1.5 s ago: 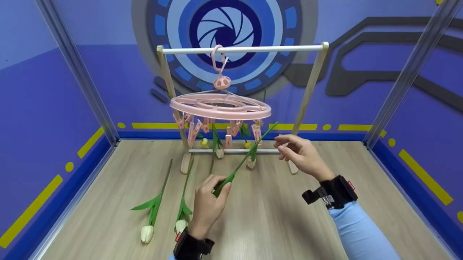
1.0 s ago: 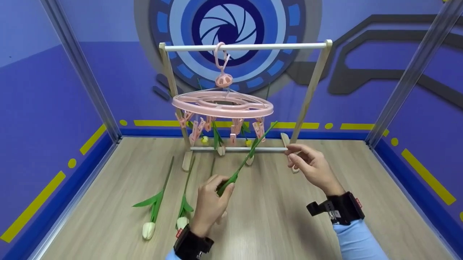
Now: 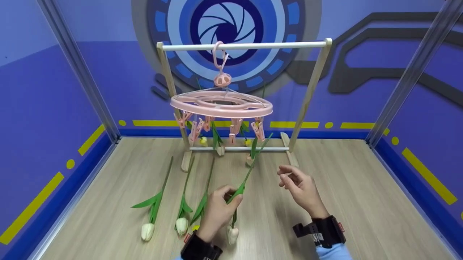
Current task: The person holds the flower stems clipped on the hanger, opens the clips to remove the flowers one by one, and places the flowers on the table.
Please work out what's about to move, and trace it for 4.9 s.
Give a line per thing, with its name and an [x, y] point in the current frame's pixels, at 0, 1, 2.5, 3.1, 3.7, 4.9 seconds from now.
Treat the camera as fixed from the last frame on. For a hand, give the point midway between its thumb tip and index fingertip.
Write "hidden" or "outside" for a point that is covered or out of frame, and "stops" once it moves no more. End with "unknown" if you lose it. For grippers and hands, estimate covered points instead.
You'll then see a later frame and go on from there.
white tulip: [239, 191] [228, 190] [223, 195] [222, 196] [223, 198] [230, 225]
left hand: [245, 197] [232, 197] [222, 198] [225, 202] [227, 208] [253, 176]
right hand: [282, 174] [276, 180] [268, 187] [267, 189] [268, 187] [285, 159]

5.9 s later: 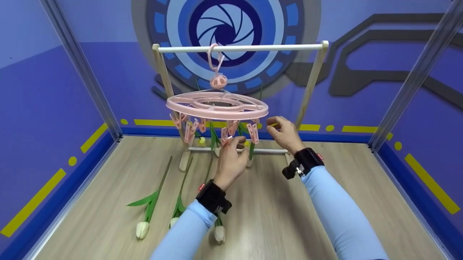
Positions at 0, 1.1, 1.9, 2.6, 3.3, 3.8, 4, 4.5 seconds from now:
pale pink tulip: [252, 149] [252, 149] [252, 153] [258, 160] [263, 164] [257, 166] [257, 166] [254, 169]
left hand: [250, 146] [248, 147] [247, 150] [246, 154] [258, 165] [260, 172] [258, 174] [256, 179]
right hand: [269, 127] [256, 124] [257, 128] [259, 130] [262, 134] [261, 139] [261, 141] [259, 146]

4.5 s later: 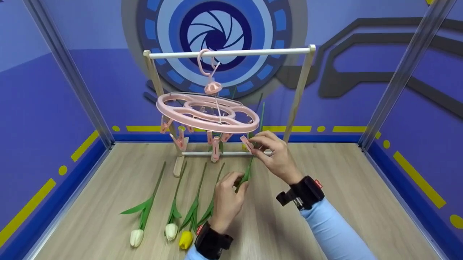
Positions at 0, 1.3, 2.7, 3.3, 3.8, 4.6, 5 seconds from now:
pale pink tulip: [248, 171] [232, 178] [227, 177] stops
left hand: [251, 181] [236, 191] [232, 184] stops
right hand: [252, 149] [242, 150] [241, 151] stops

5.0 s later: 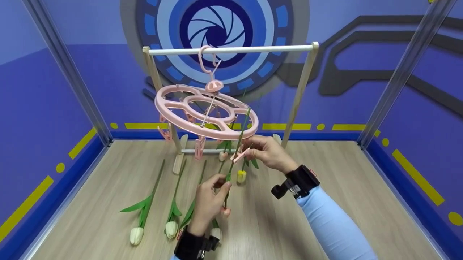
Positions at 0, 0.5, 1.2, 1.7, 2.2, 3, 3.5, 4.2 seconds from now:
right hand: [243, 152] [244, 151] [246, 152] [245, 150] [245, 151] [247, 148] [249, 148] [265, 147]

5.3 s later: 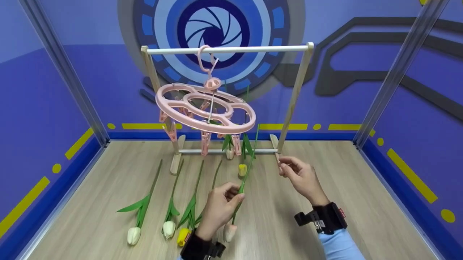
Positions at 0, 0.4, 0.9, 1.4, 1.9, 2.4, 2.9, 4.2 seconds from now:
pale pink tulip: [242, 187] [243, 190] [242, 194] [237, 198] [236, 202] [237, 204] [238, 206] [244, 207]
left hand: [247, 195] [246, 197] [245, 200] [241, 203] [237, 206] [237, 210] [238, 212] [242, 213]
right hand: [282, 166] [283, 173] [282, 178] [283, 179] [281, 180] [280, 181] [277, 184] [277, 187]

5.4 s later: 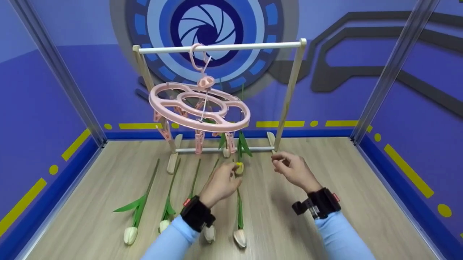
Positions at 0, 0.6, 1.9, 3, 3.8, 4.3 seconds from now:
yellow tulip: [242, 143] [242, 143] [252, 147] [253, 157] [246, 169] [239, 173]
left hand: [244, 176] [246, 150] [252, 150] [255, 159] [249, 173] [241, 176]
right hand: [274, 163] [265, 137] [258, 132] [258, 128] [254, 132] [252, 142]

